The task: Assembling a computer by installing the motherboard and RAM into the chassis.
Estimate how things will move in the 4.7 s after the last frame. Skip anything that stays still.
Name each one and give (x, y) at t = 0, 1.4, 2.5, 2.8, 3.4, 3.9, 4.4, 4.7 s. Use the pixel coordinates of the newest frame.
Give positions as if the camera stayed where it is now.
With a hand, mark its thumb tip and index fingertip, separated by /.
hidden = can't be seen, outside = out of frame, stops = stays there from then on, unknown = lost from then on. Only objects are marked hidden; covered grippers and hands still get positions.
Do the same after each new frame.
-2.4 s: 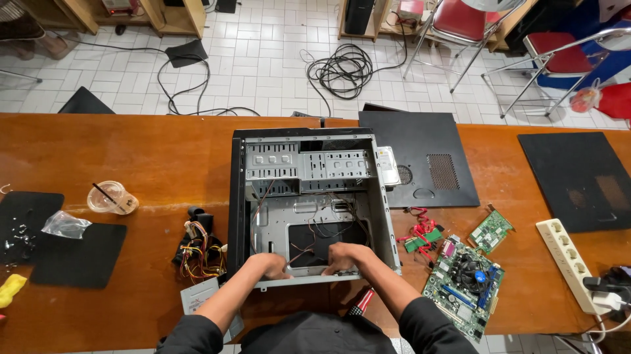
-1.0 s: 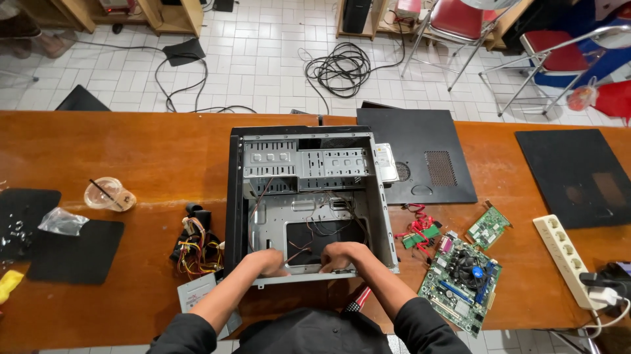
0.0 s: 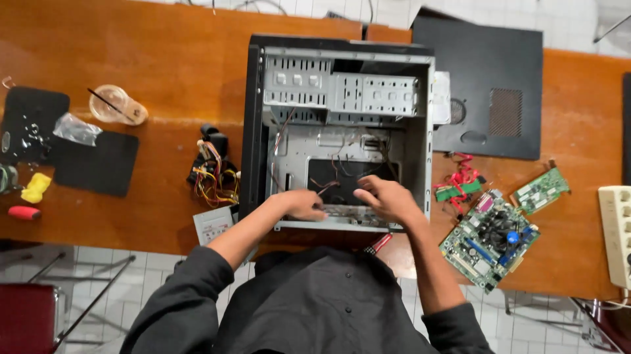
bundle of thin case wires: (357, 162) (357, 162) (357, 162) (357, 162) (357, 162) (357, 162) (362, 160) (374, 169)
left hand: (328, 215)/(321, 210) (291, 215)/(287, 214) (328, 219)/(322, 222) (333, 211)/(322, 218) (326, 171)/(324, 150) (303, 169)/(301, 151) (297, 182)/(282, 172) (294, 183)/(282, 171)
right hand: (358, 192)/(361, 182) (381, 244)/(378, 228) (384, 242)/(381, 226) (383, 243)/(381, 227) (378, 238)/(378, 224) (351, 190)/(356, 182) (347, 141)/(383, 129) (373, 149)/(384, 147)

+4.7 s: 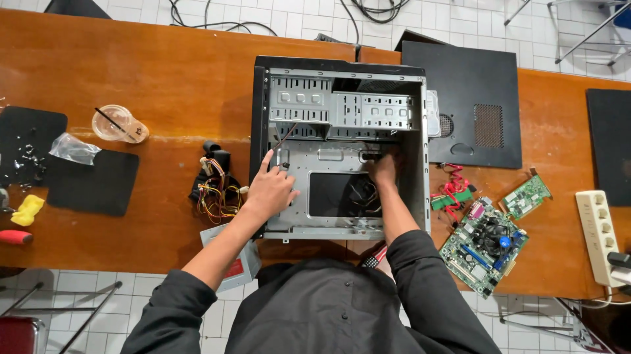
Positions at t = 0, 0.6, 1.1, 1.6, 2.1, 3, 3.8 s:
bundle of thin case wires: (371, 180) (392, 166) (379, 170) (390, 171) (379, 156) (370, 142) (358, 151)
right hand: (370, 160)/(380, 159) (386, 145)/(387, 151) (389, 170)/(390, 146) (388, 160)/(384, 155) (384, 144)/(382, 149) (376, 116)/(380, 111) (355, 158)/(360, 155)

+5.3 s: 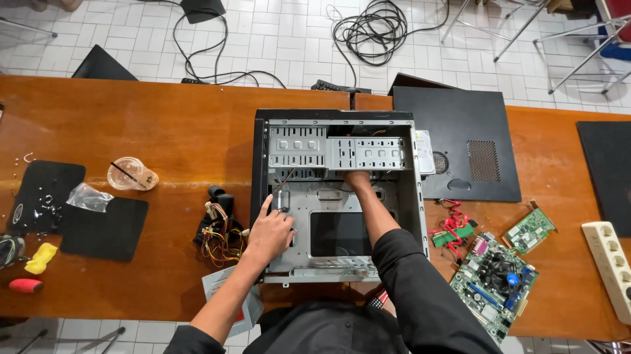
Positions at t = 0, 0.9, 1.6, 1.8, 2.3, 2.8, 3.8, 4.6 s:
green motherboard with CPU fan: (492, 286) (492, 286) (492, 286) (492, 286) (496, 283) (500, 283) (403, 251) (363, 263)
bundle of thin case wires: (341, 187) (354, 193) stops
left hand: (295, 233)/(287, 223) (295, 231)/(287, 223) (302, 224)/(291, 217) (302, 224)/(292, 219) (302, 225)/(293, 219) (300, 224)/(292, 218) (336, 236)/(361, 239) (318, 257)/(320, 247)
right hand: (336, 163)/(345, 157) (388, 209)/(385, 204) (442, 248)/(440, 248) (498, 270)/(498, 282) (503, 268)/(535, 271) (496, 269)/(533, 274) (408, 287)/(410, 251) (393, 267)/(401, 247)

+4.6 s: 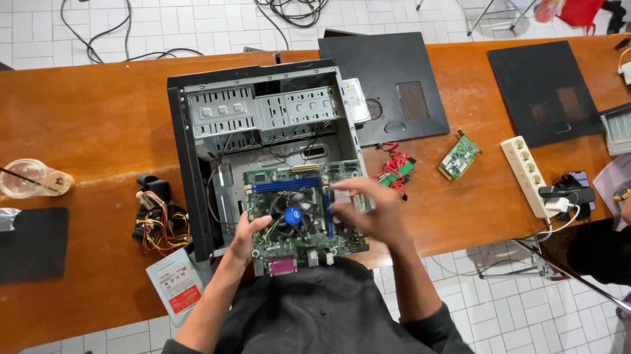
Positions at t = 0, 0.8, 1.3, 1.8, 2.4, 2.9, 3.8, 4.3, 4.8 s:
green RAM stick: (397, 174) (401, 171) (399, 192) (379, 153) (353, 155) (349, 158) (342, 154) (320, 153) (298, 160)
left hand: (264, 219)/(265, 211) (271, 214)/(259, 202) (266, 216)/(266, 205) (257, 206)/(265, 211) (271, 198)/(260, 204) (265, 188)/(258, 191) (258, 189)/(270, 193) stops
right hand: (328, 207)/(331, 186) (386, 182)/(401, 183) (407, 199)/(408, 203) (372, 179)/(375, 166) (351, 171)/(352, 167) (350, 168)/(349, 162) (342, 164)/(341, 157) (321, 159)/(318, 154) (307, 166)/(305, 150)

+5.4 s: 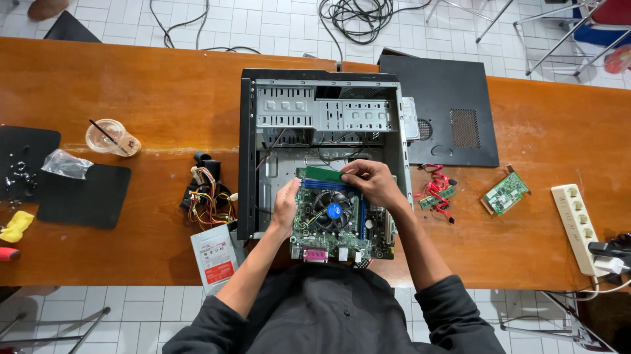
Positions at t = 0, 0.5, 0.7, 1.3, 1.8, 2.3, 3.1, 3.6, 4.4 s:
left hand: (296, 179)/(300, 176) (303, 182)/(309, 188) (303, 180)/(312, 185) (295, 180)/(302, 175) (294, 180)/(303, 176) (299, 182)/(306, 188) stops
right hand: (343, 177)/(340, 169) (341, 181)/(338, 174) (341, 180)/(339, 175) (340, 181)/(338, 177) (339, 181)/(338, 176) (339, 181)/(339, 178) (341, 180)/(345, 179) (342, 189)/(349, 188) (356, 187)/(386, 162)

